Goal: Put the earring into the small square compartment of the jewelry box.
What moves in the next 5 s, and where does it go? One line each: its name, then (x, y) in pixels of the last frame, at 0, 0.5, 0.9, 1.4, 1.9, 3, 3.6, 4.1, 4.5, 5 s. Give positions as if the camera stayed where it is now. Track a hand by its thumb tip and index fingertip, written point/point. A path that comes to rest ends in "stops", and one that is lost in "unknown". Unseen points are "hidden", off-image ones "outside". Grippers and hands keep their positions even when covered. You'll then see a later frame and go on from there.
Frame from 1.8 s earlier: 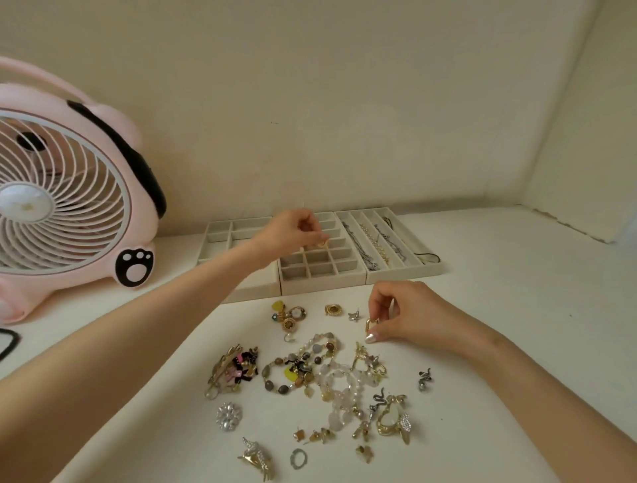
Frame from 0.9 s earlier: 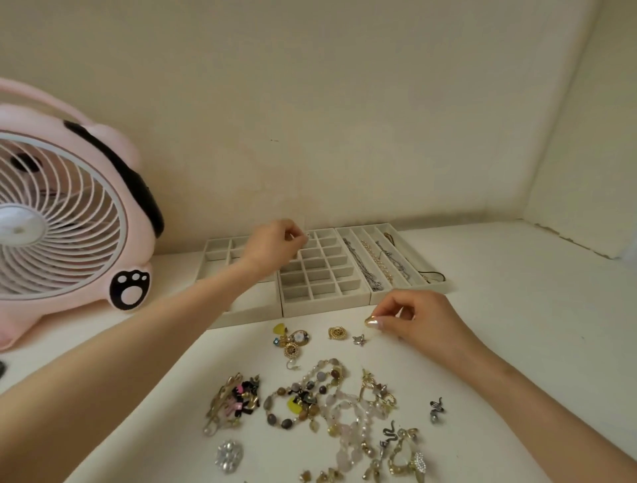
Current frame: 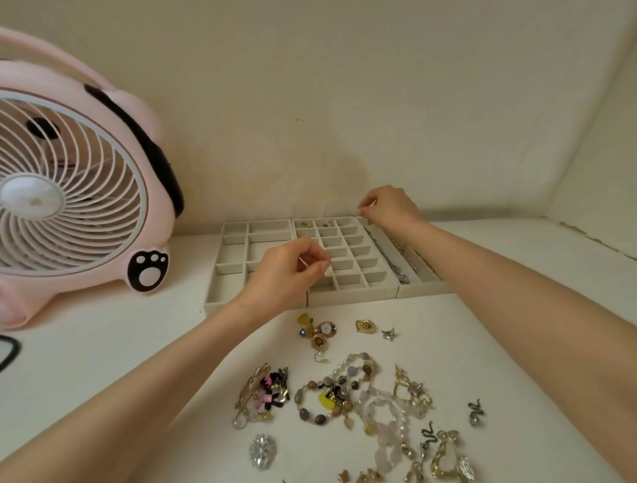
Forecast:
grey compartment jewelry box: (335, 259) (335, 259) (335, 259) (335, 259) (337, 256) (350, 304) stops
multicolour bead bracelet: (320, 402) (320, 402) (320, 402) (320, 402) (320, 402) (320, 402) (323, 434) (312, 462) (304, 469) (304, 469)
left hand: (327, 259)/(331, 261) (323, 304)/(323, 300) (324, 331)/(320, 331) (304, 300)/(305, 291) (314, 292)/(314, 288) (324, 365)/(323, 363) (370, 470)/(356, 418) (372, 461)/(364, 433) (288, 384)/(288, 381) outside/(298, 480)
right hand: (362, 208)/(357, 209) (369, 293)/(363, 294) (372, 327)/(365, 323) (409, 293)/(396, 278) (399, 285)/(385, 279) (435, 361)/(414, 343) (441, 401)/(429, 398) (411, 411)/(413, 408) (418, 396)/(406, 402) (420, 406)/(420, 416)

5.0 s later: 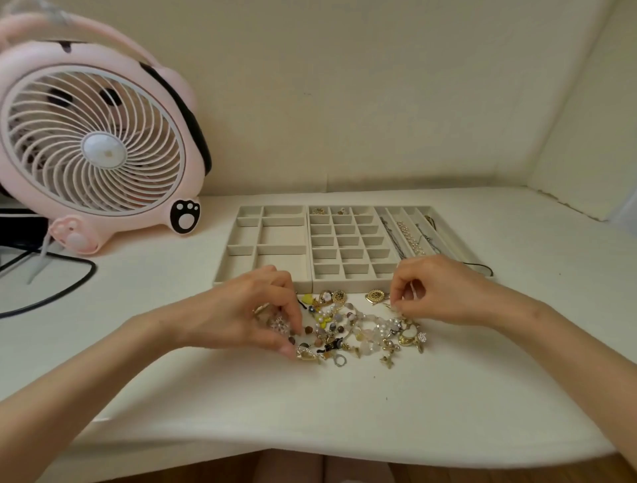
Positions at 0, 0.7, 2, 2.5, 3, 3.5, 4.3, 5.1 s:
small silver hoop earring: (392, 308) (353, 223) hidden hidden hidden hidden hidden hidden
thin hoop earring: hidden hidden hidden hidden hidden (370, 303) (375, 304) (362, 272)
gold oval earring: (375, 296) (375, 296) (375, 296) (375, 296) (374, 297) (381, 302) (393, 309) (393, 309)
left hand: (300, 354)/(305, 335) (302, 233)/(300, 233) (251, 308)/(254, 302) (296, 291)/(307, 290) (336, 289)/(342, 290) (356, 295)/(359, 284) (367, 299)/(364, 299) (331, 256)/(332, 254)
right hand: (393, 305)/(392, 308) (357, 224)/(357, 225) (335, 301)/(314, 295) (362, 286)/(347, 287) (388, 294)/(370, 293) (370, 296)/(375, 297) (387, 303)/(390, 303) (358, 277)/(366, 275)

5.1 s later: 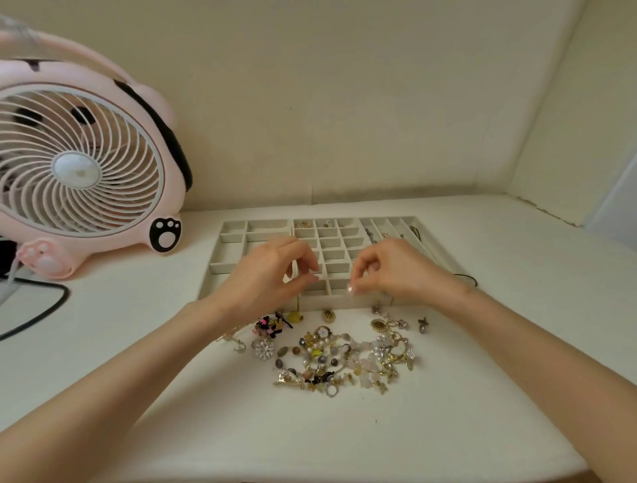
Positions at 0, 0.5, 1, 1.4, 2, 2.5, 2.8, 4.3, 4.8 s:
thin hoop earring: (348, 288) (327, 226) hidden hidden hidden hidden hidden hidden hidden
yellow disc earring: (317, 353) (317, 353) (317, 353) (317, 353) (317, 353) (317, 353) (319, 352) (353, 220) (348, 236)
left hand: (317, 273)/(317, 271) (292, 255)/(310, 261) (305, 265)/(313, 267) (308, 317)/(310, 308) (303, 324)/(305, 318) (309, 303)/(303, 302) (314, 300)/(304, 300) (314, 226)/(312, 228) (326, 258)/(326, 256)
right hand: (344, 293)/(352, 291) (325, 222)/(329, 222) (335, 254)/(337, 255) (353, 296)/(352, 297) (313, 351)/(313, 348) (325, 330)/(329, 330) (316, 347)/(320, 346) (348, 211)/(351, 216) (360, 227)/(359, 229)

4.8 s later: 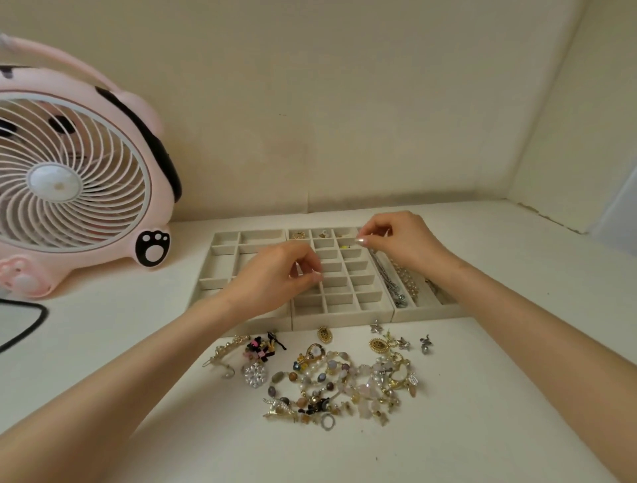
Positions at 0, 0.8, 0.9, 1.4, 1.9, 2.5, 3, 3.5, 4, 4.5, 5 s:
left hand: (321, 272)/(321, 269) (290, 264)/(292, 263) (295, 269)/(294, 267) (298, 272)/(295, 265) (298, 271)/(295, 264) (298, 270)/(295, 262) (299, 270)/(297, 263) (289, 235)/(306, 237) (293, 239)/(307, 241) (279, 230)/(294, 232) (274, 228)/(288, 232)
right hand: (357, 238)/(356, 240) (345, 237)/(313, 240) (343, 238)/(312, 242) (346, 237)/(313, 246) (345, 240)/(319, 246) (358, 237)/(327, 238) (347, 240)/(320, 242) (319, 238)/(314, 242) (321, 239)/(321, 244) (318, 242)/(314, 247) (310, 225)/(309, 226)

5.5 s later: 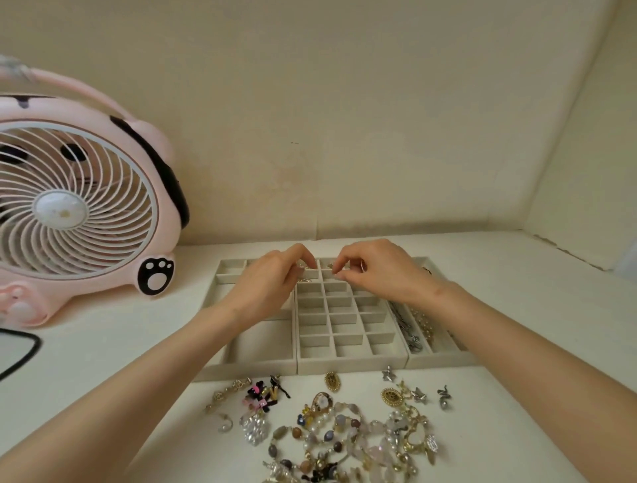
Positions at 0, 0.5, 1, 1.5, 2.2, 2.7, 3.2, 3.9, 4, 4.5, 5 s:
gold oval earring: (333, 381) (333, 379) (331, 313) (330, 268) (306, 273) hidden hidden hidden hidden hidden hidden
gold oval earring: (392, 397) (392, 397) (390, 392) (388, 332) (336, 267) hidden hidden hidden hidden hidden hidden
silver star earring: (388, 374) (388, 374) (388, 374) (388, 374) (388, 374) (388, 374) (388, 374) (376, 351) (359, 336) (308, 285) hidden
silver star earring: (418, 395) (418, 395) (418, 395) (418, 395) (418, 395) (418, 395) (418, 395) (420, 391) (419, 389) (373, 320) (315, 283)
left hand: (298, 262)/(312, 264) (341, 377)/(347, 369) (333, 368)/(330, 374) (337, 264)/(334, 264) (307, 262)/(309, 261) (356, 307)/(351, 300) (395, 368)/(401, 360) (377, 353)/(373, 346) (360, 336)/(354, 329) (309, 280)/(303, 285) (296, 293)/(296, 282)
right hand: (335, 272)/(331, 274) (389, 392)/(385, 381) (389, 395)/(391, 387) (388, 334)/(392, 335) (335, 267)/(337, 267) (373, 293)/(373, 294) (419, 351)/(423, 351) (412, 394)/(417, 387) (412, 394)/(419, 389) (372, 320)/(378, 319) (313, 283)/(318, 283)

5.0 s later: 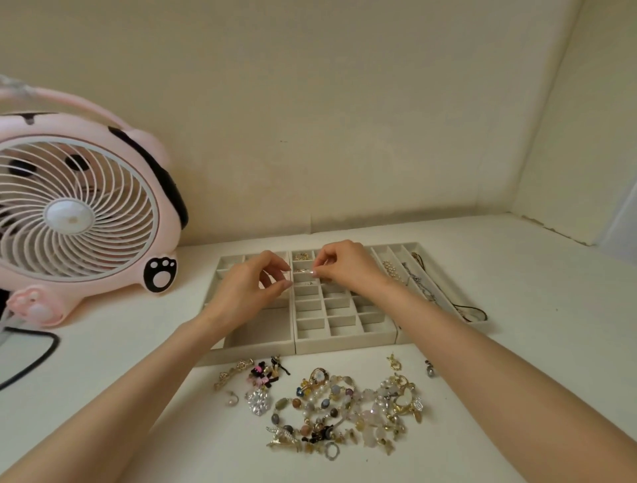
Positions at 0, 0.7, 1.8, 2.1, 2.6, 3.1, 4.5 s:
gold dangle earring: (394, 362) (394, 362) (414, 334) (412, 337) (413, 339) (413, 339) (336, 264)
left hand: (292, 281)/(291, 272) (369, 348)/(370, 338) (421, 387)/(422, 369) (420, 398)/(427, 386) (422, 397)/(422, 368) (414, 381)/(412, 364) (322, 276)/(321, 269)
right hand: (308, 273)/(312, 272) (392, 349)/(393, 344) (416, 333)/(416, 331) (414, 334)/(414, 332) (412, 337)/(413, 336) (412, 337)/(412, 336) (341, 261)/(342, 263)

